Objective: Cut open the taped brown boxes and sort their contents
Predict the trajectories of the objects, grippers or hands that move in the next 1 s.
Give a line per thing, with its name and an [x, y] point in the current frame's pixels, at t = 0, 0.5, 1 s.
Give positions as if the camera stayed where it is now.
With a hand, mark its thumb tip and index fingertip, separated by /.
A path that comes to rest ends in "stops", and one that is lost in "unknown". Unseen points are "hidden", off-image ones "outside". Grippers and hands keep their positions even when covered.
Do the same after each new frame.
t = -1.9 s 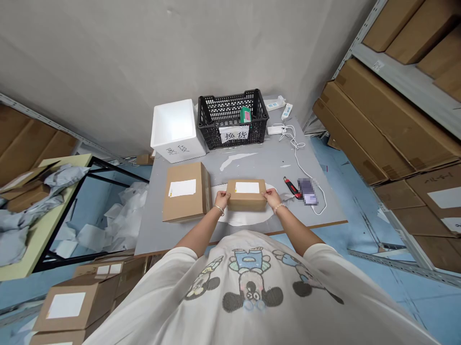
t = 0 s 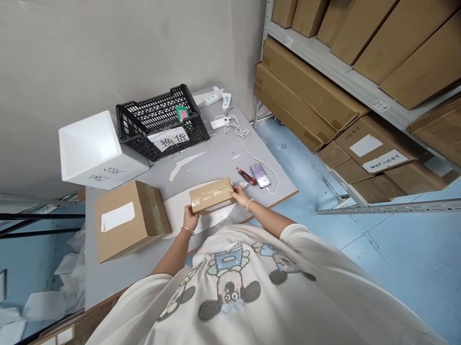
left hand: [199, 215]/[194, 208] [189, 207]/[192, 206] [195, 203]/[195, 206]
right hand: [230, 193]/[232, 190] [251, 196]/[250, 192] [269, 190]/[271, 183]

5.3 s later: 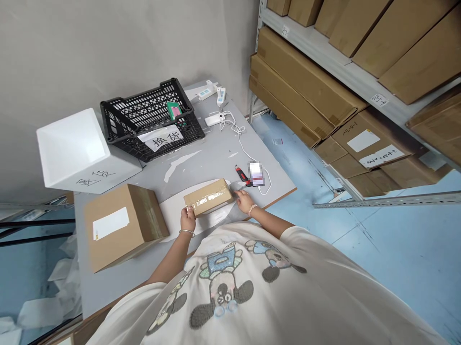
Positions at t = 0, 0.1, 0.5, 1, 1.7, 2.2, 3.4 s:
small taped brown cardboard box: hidden [209, 198] [208, 197] [207, 198] [204, 199] [206, 205] [199, 197]
right hand: [239, 200]/[234, 192] [238, 200]/[233, 191] [227, 187]/[224, 185] [226, 187]/[224, 189] [224, 201]/[223, 191] [230, 201]/[227, 198] [216, 195]/[214, 193]

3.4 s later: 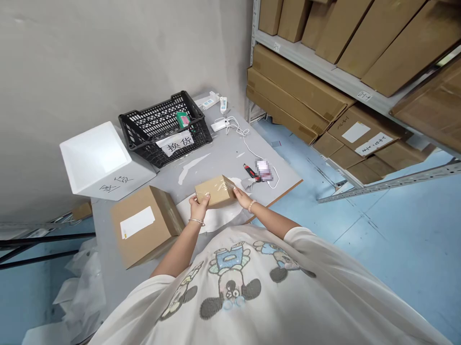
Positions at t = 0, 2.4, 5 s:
small taped brown cardboard box: [216, 192] [234, 187] [220, 193]
right hand: [233, 187]/[229, 188] [250, 178]/[246, 180] [235, 185]/[235, 184]

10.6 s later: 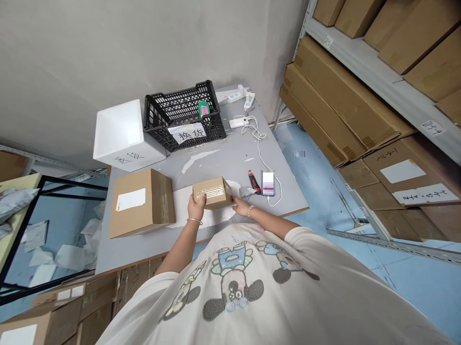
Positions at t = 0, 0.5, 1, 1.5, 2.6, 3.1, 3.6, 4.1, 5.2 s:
small taped brown cardboard box: [212, 193] [212, 192] [213, 192] [212, 193] [215, 192] [220, 193] [219, 193] [221, 192] [215, 198]
left hand: [205, 195]/[200, 193] [204, 195]/[198, 192] [204, 195]/[199, 192] [203, 196]/[197, 192] [209, 196]/[203, 191] [216, 195]/[209, 185] [197, 191]/[196, 188] [201, 196]/[204, 201] [204, 201]/[201, 203]
right hand: [232, 208]/[229, 197] [232, 208]/[229, 198] [234, 206]/[231, 198] [244, 201]/[243, 204] [229, 193]/[228, 192] [233, 194]/[230, 196] [233, 194]/[230, 196] [241, 194]/[237, 194] [233, 196]/[233, 197]

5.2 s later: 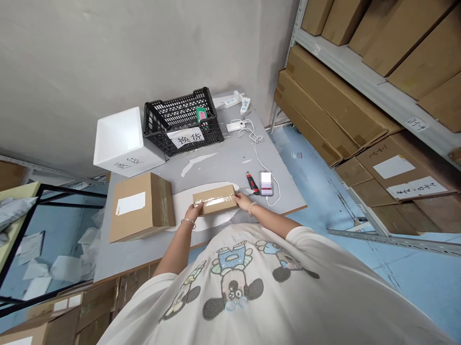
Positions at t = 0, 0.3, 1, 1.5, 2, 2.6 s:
left hand: [203, 203]/[201, 205] [204, 201]/[203, 203] [201, 200]/[200, 203] [202, 199]/[200, 202] [206, 197]/[199, 196] [211, 198]/[197, 192]

